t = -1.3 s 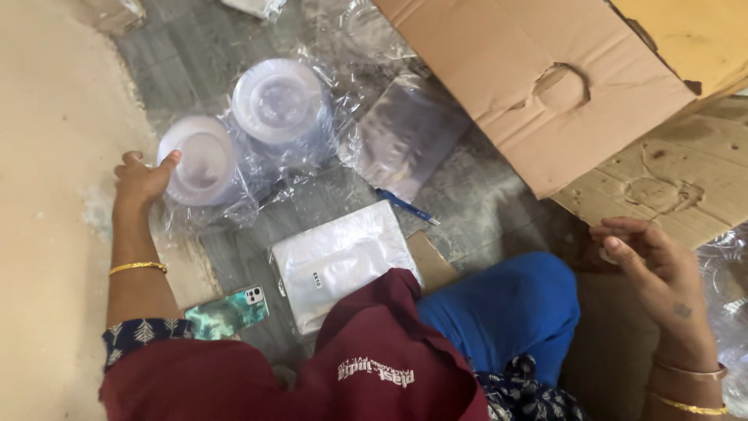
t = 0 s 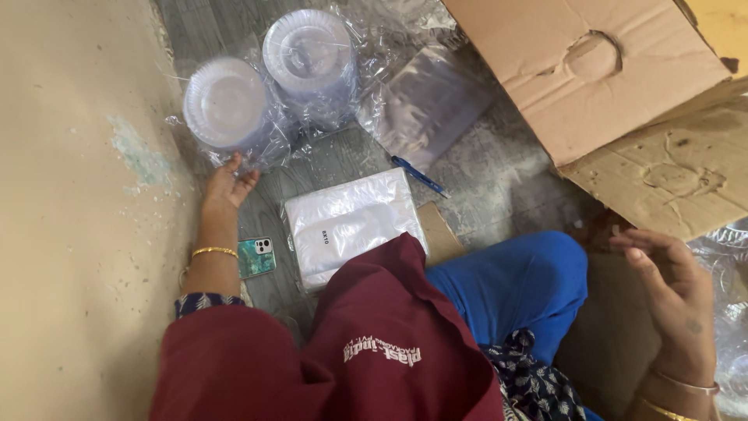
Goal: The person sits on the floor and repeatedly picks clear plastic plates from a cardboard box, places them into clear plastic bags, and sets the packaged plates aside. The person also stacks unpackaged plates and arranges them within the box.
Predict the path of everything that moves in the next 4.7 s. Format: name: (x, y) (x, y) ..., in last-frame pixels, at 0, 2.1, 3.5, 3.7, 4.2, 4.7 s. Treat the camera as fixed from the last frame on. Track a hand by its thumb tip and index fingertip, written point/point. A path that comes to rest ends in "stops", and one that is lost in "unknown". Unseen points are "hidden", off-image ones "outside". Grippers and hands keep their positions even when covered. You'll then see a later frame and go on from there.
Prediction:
bagged pack of clear plates: (309, 53) (309, 53) (449, 109) (513, 191) (522, 275) (517, 243)
bagged pack of clear plates: hidden hidden hidden (326, 73) (326, 73) (351, 80)
left hand: (240, 150)/(240, 152) outside (430, 40)/(437, 35) (504, 137)/(513, 138) (400, 88)/(378, 32) (361, 61)/(366, 56)
right hand: (633, 253)/(631, 239) (704, 318)/(703, 310) (440, 224)/(520, 154) (507, 214)/(554, 175) (570, 262)/(558, 269) (541, 206)/(553, 197)

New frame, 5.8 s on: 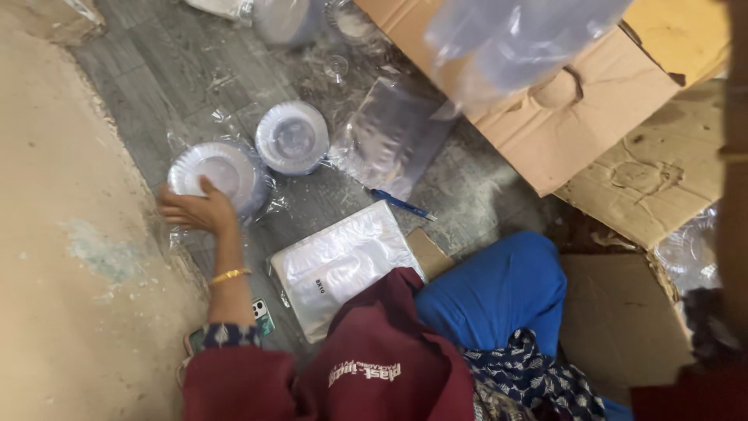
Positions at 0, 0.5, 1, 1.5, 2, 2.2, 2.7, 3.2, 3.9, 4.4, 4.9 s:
bagged pack of clear plates: (214, 179) (217, 177) (238, 151) (379, 202) (492, 244) (499, 235) (475, 188) (483, 200) (602, 76) (609, 112) (555, 183)
bagged pack of clear plates: (292, 137) (292, 137) (292, 137) (292, 137) (292, 137) (292, 137) (421, 138) (472, 196) (595, 84) (626, 99) outside
bagged pack of clear plates: hidden hidden hidden (239, 178) (239, 178) (239, 178) (239, 178) (239, 178) (239, 178) (234, 199) (495, 158)
left hand: (202, 170)/(158, 184) (202, 208)/(207, 213) (195, 121)/(189, 132) (403, 157)/(402, 151) (362, 176)/(348, 150) (345, 190)/(350, 164) (372, 141)/(370, 141) (485, 125)/(505, 123) (232, 209)/(242, 210) (197, 156)/(201, 156) (437, 110)/(450, 113)

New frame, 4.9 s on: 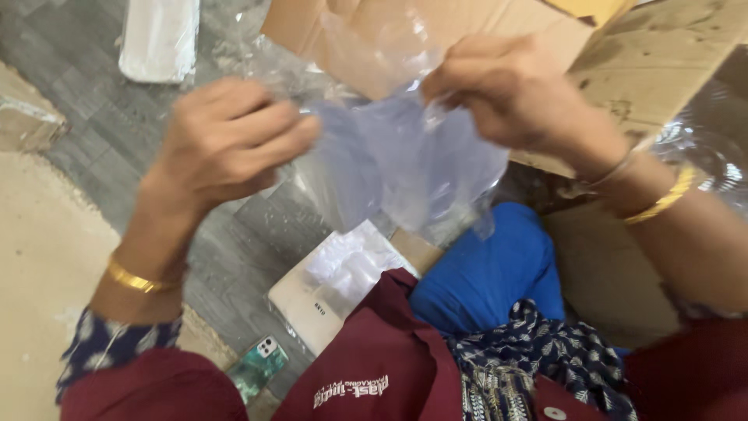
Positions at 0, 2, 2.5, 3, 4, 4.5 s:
left hand: (297, 127)/(307, 126) (276, 226)/(249, 220) (275, 232)/(247, 225) (273, 233)/(246, 226) (378, 177)/(358, 157) (670, 196)/(685, 190)

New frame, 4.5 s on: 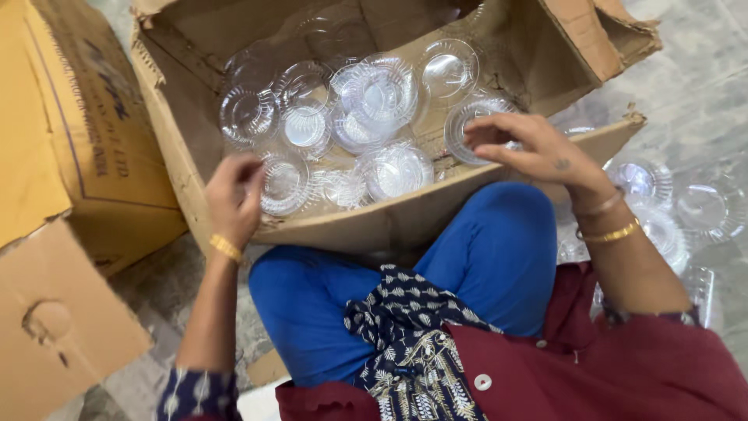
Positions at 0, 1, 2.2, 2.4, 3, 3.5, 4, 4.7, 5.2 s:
stack of clear plastic plates: (482, 126) (459, 115) (376, 92) (378, 86) (386, 86) (368, 83) (370, 89) (364, 80) (341, 67)
left hand: (262, 173)/(259, 163) (334, 140)/(332, 120) (340, 97)/(321, 66) (353, 99)/(322, 65) (368, 112)/(334, 73) (344, 101)/(319, 78) (348, 100)/(335, 87) (340, 98)/(331, 85) (319, 87)/(308, 78)
right hand: (481, 154)/(469, 131) (460, 94)/(462, 84) (391, 99)/(404, 57) (397, 85)/(411, 44) (406, 75)/(416, 36) (390, 91)/(398, 58) (395, 83)/(400, 66) (403, 59)/(401, 59) (471, 130)/(468, 56)

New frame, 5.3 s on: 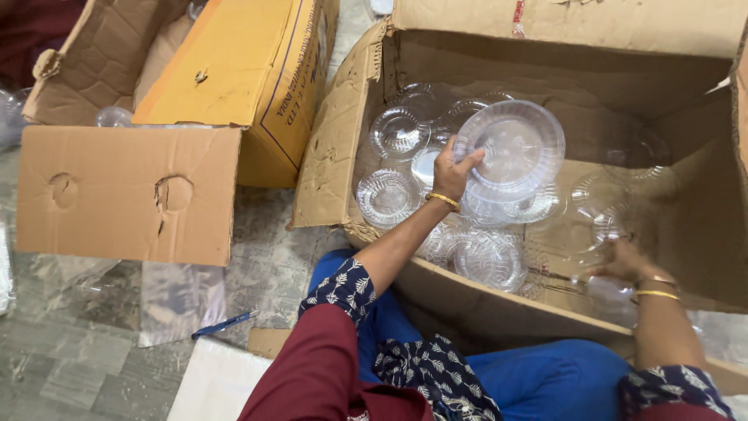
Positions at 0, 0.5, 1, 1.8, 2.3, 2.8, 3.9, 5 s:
stack of clear plastic plates: (510, 150) (500, 143) (464, 134) (457, 139) (437, 152) (442, 146) (513, 184) (542, 228)
clear plastic plate: (608, 228) (626, 229) (577, 194) (617, 213) outside hidden outside outside
left hand: (482, 152)/(477, 140) (476, 146)/(468, 136) (442, 138)/(435, 128) (436, 145)/(429, 130) (414, 134)/(410, 144) (427, 146)/(415, 133) (463, 167)/(472, 158) (481, 195)/(493, 186)
right hand: (576, 272)/(610, 219) (606, 256)/(625, 238) (617, 206)/(627, 199) (671, 223)/(671, 222) outside outside (537, 205)/(547, 192) (560, 205)/(548, 196)

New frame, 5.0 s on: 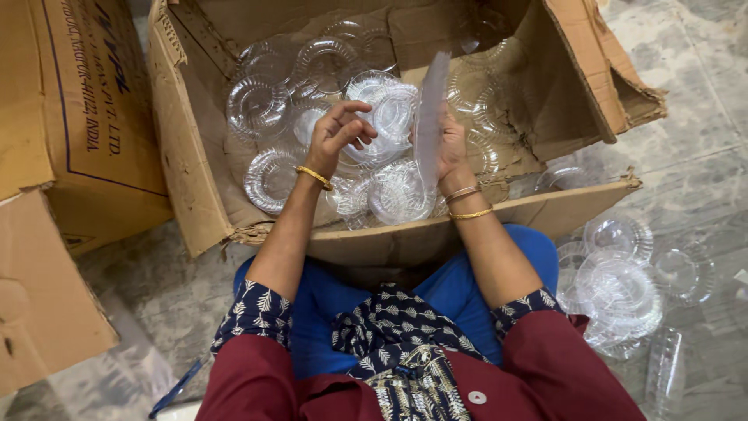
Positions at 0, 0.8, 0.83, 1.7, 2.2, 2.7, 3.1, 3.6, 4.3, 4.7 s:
stack of clear plastic plates: (430, 129) (490, 79) (490, 79) (448, 97) (423, 102) (420, 104) (420, 106) (506, 74) (441, 99) (417, 107)
clear plastic plate: (276, 180) (276, 180) (280, 179) (310, 37) (396, 55) (409, 83) hidden hidden hidden hidden
clear plastic plate: hidden hidden hidden hidden hidden (316, 121) (316, 121) (317, 128) (388, 74) (402, 80)
left hand: (358, 123)/(367, 109) (272, 162)/(272, 143) (273, 167)/(271, 146) (273, 71)/(273, 70) (369, 89)/(367, 86) (371, 88)/(371, 72) (360, 84)/(362, 67) (343, 124)/(341, 123) (349, 83)/(347, 79) (363, 85)/(356, 79)
right hand: (435, 99)/(421, 95) (509, 84)/(500, 76) (510, 85)/(500, 77) (494, 89)/(492, 83) (474, 89)/(466, 85) (447, 94)/(455, 84) (451, 95)/(455, 90) (543, 79)/(549, 72) (475, 87)/(474, 88) (475, 86)/(458, 83)

